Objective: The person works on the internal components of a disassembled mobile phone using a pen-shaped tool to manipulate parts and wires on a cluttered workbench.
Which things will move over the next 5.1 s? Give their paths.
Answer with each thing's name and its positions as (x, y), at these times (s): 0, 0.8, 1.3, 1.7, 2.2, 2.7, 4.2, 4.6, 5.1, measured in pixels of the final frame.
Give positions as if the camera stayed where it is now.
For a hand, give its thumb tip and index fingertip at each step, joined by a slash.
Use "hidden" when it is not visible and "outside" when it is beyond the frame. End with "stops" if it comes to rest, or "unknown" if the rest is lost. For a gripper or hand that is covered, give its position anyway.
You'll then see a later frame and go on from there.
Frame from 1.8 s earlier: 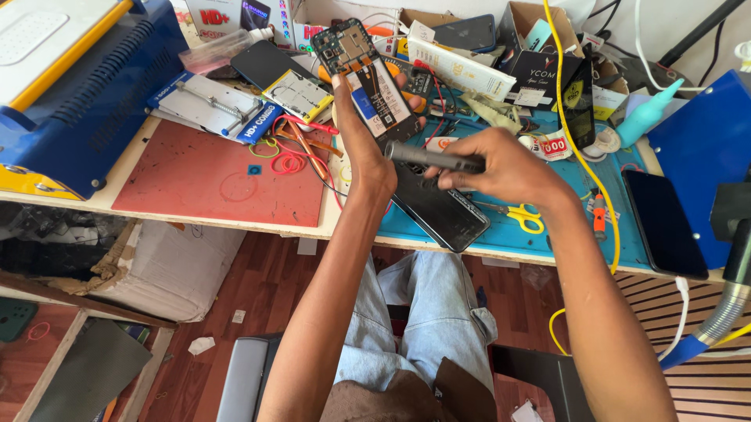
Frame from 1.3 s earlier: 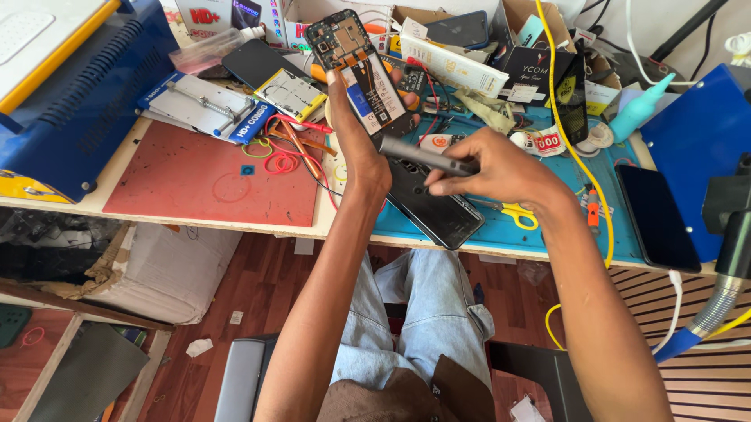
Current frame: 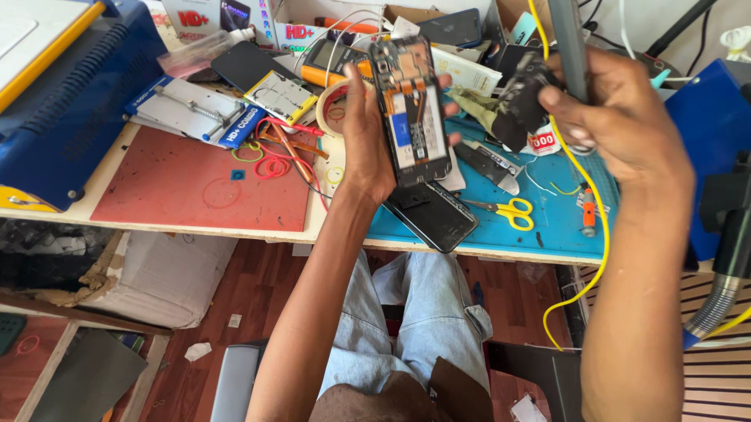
opened phone with exposed battery: (410, 111) (436, 139) (436, 141) (436, 143) (436, 143) (436, 144) (443, 141) (448, 137) (454, 130)
gray pen-shaped electric screwdriver: (570, 49) (460, 50) (456, 55) (458, 58) (462, 53) (462, 58) (494, 45) (493, 43) (503, 46)
black motherboard cover plate: (523, 101) (442, 97) (441, 98) (441, 99) (442, 101) (441, 101) (446, 94) (450, 89) (454, 79)
left hand: (343, 71)/(422, 57) (399, 83)/(462, 98) (401, 83)/(464, 99) (394, 84)/(461, 100) (396, 86)/(456, 90) (398, 83)/(460, 101) (398, 79)/(441, 57) (402, 71)/(445, 50) (410, 61)/(454, 37)
right hand: (538, 102)/(537, 77) (446, 87)/(459, 60) (441, 90)/(457, 58) (443, 93)/(457, 57) (444, 93)/(456, 65) (442, 92)/(459, 67) (463, 97)/(469, 88) (454, 107)/(465, 82) (452, 100)/(467, 66)

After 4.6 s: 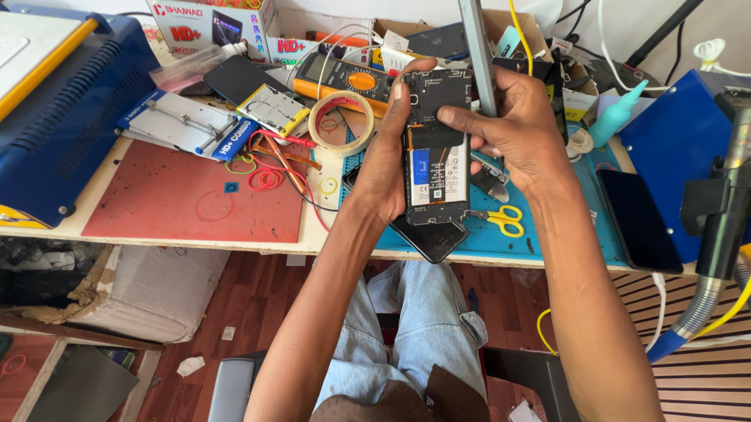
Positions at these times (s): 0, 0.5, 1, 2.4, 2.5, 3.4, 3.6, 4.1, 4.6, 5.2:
opened phone with exposed battery: (438, 147) (444, 140) (447, 136) (437, 145) (425, 138) (342, 114) (327, 134) (313, 156) (389, 167) (410, 179)
gray pen-shaped electric screwdriver: (479, 56) (488, 59) (491, 54) (508, 65) (501, 61) (407, 149) (397, 151) (391, 162) (440, 93) (441, 89)
black motherboard cover plate: (439, 100) (443, 90) (445, 86) (444, 96) (436, 88) (337, 67) (317, 92) (303, 110) (389, 122) (417, 132)
left hand: (392, 84)/(433, 62) (399, 74)/(441, 51) (443, 105)/(447, 91) (432, 112)/(438, 55) (429, 102)/(439, 44) (324, 76)/(334, 65) (307, 90)/(329, 76) (276, 108)/(295, 73) (400, 159)/(389, 83) (432, 170)/(420, 97)
right hand: (443, 117)/(454, 93) (441, 110)/(454, 78) (451, 99)/(463, 80) (475, 59)/(485, 81) (473, 60)/(478, 82) (408, 185)/(408, 173) (405, 190)/(407, 177) (409, 187)/(418, 173) (431, 109)/(447, 109) (422, 111)/(436, 106)

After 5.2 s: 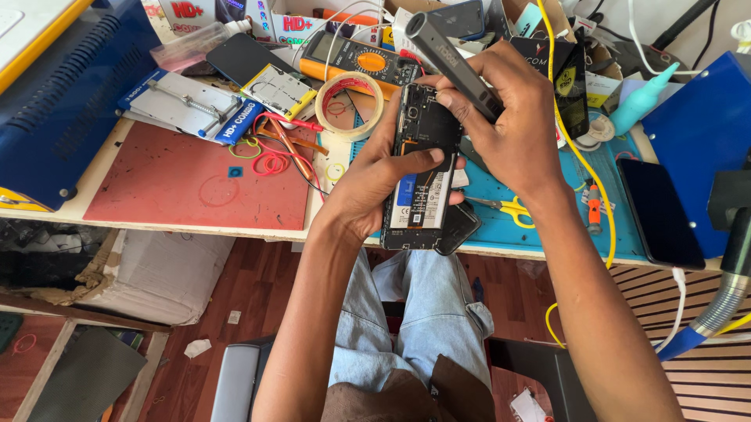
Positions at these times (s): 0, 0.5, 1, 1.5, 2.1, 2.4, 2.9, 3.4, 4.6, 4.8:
gray pen-shaped electric screwdriver: (458, 70) (455, 67) (471, 63) (576, 37) (557, 46) (553, 47) (544, 49) (545, 44) (517, 41) (517, 38)
left hand: (445, 158)/(434, 79) (461, 146)/(438, 79) (438, 133)/(433, 79) (438, 136)/(439, 86) (442, 140)/(443, 88) (439, 140)/(442, 89) (441, 140)/(442, 87) (442, 140)/(443, 90) (436, 146)/(440, 91) (437, 145)/(441, 90)
right hand: (436, 94)/(451, 89) (451, 97)/(460, 75) (467, 112)/(450, 68) (509, 55)/(537, 37) (478, 74)/(511, 54) (474, 77)/(509, 52) (462, 83)/(499, 59) (464, 75)/(500, 54) (456, 68)/(488, 44) (454, 67)/(482, 52)

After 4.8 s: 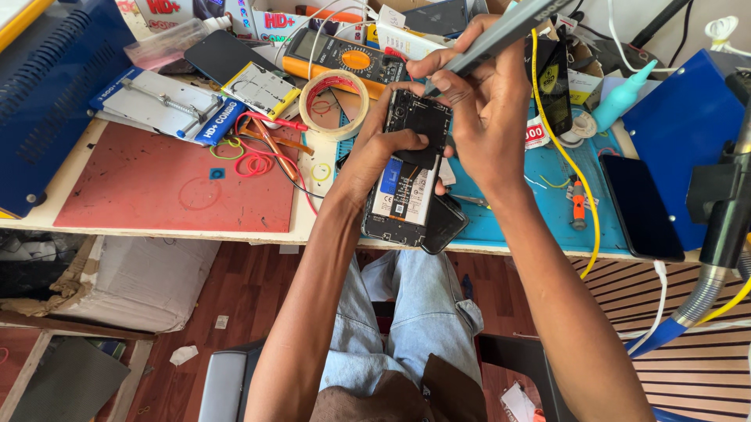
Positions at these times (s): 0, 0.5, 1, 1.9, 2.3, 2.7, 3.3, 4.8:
opened phone with exposed battery: (406, 169) (405, 166) (342, 136) (330, 152) (338, 147) (339, 148) (339, 149) (430, 149)
gray pen-shaped electric screwdriver: (499, 35) (479, 37) (425, 115) (391, 160) (426, 128) (402, 162) (395, 156) (491, 115)
black motherboard cover plate: (418, 121) (414, 119) (332, 88) (319, 109) (328, 103) (329, 104) (330, 104) (437, 99)
left hand: (421, 143)/(424, 88) (419, 140)/(420, 88) (339, 101)/(352, 76) (330, 119)/(331, 102) (338, 114)/(335, 98) (344, 117)/(337, 100) (346, 117)/(337, 98) (459, 156)/(455, 66)
right hand: (437, 64)/(464, 49) (429, 64)/(454, 38) (428, 152)/(426, 140) (413, 179)/(417, 162) (424, 170)/(421, 158) (417, 182)/(419, 167) (417, 184)/(418, 168) (465, 130)/(470, 124)

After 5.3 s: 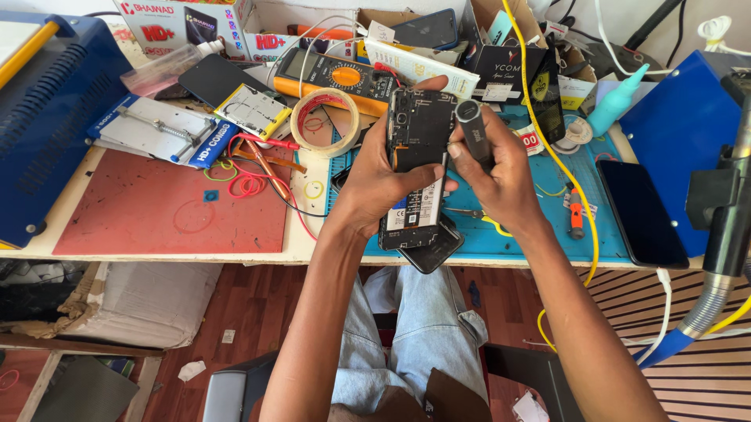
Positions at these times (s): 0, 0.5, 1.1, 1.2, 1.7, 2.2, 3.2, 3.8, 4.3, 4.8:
opened phone with exposed battery: (417, 170) (416, 170) (407, 163) (405, 162) (395, 154) stops
gray pen-shaped electric screwdriver: (475, 135) (470, 137) (452, 125) (456, 125) (553, 77) (545, 110) (544, 110) (535, 107) (534, 103) (528, 101)
black motherboard cover plate: (422, 120) (423, 120) (403, 115) (402, 115) (395, 105) stops
left hand: (444, 175)/(439, 89) (443, 179)/(441, 89) (382, 93)/(421, 83) (368, 91)/(418, 83) (361, 84)/(408, 74) stops
right hand: (451, 147)/(458, 143) (451, 150)/(458, 145) (449, 156)/(440, 131) (450, 162)/(437, 133) (496, 105)/(528, 71) (473, 122)/(531, 89) (470, 121)/(524, 94) (464, 121)/(514, 93) (460, 121)/(509, 88) (453, 114)/(496, 90)

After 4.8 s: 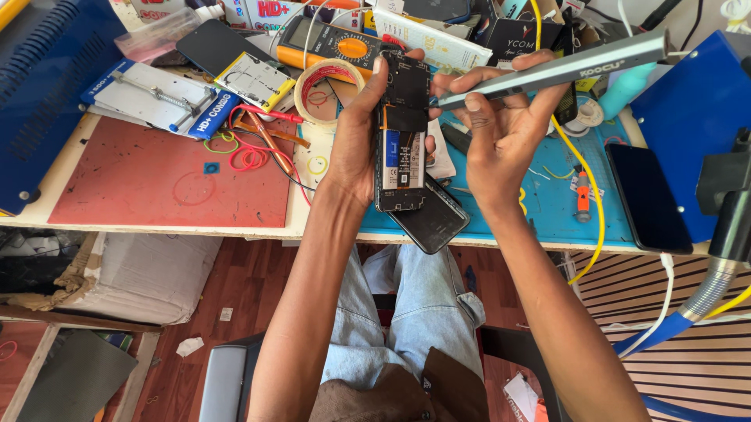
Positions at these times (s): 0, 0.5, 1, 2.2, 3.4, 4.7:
opened phone with exposed battery: (402, 131) (356, 104) (354, 133) (367, 157) (376, 192) (395, 171)
gray pen-shaped electric screwdriver: (549, 74) (465, 83) (410, 157) (526, 68) (465, 82) (494, 57)
black motherboard cover plate: (406, 81) (355, 52) (363, 90) (392, 107) (420, 159) (431, 128)
left hand: (373, 60)/(420, 52) (318, 30)/(367, 31) (334, 56)/(374, 64) (359, 63)/(422, 73) (405, 108)/(439, 161) (414, 87)/(441, 91)
right hand: (468, 87)/(516, 62) (466, 130)/(462, 104) (417, 177)/(420, 161) (457, 109)/(457, 101) (428, 120)/(429, 109) (482, 106)/(475, 48)

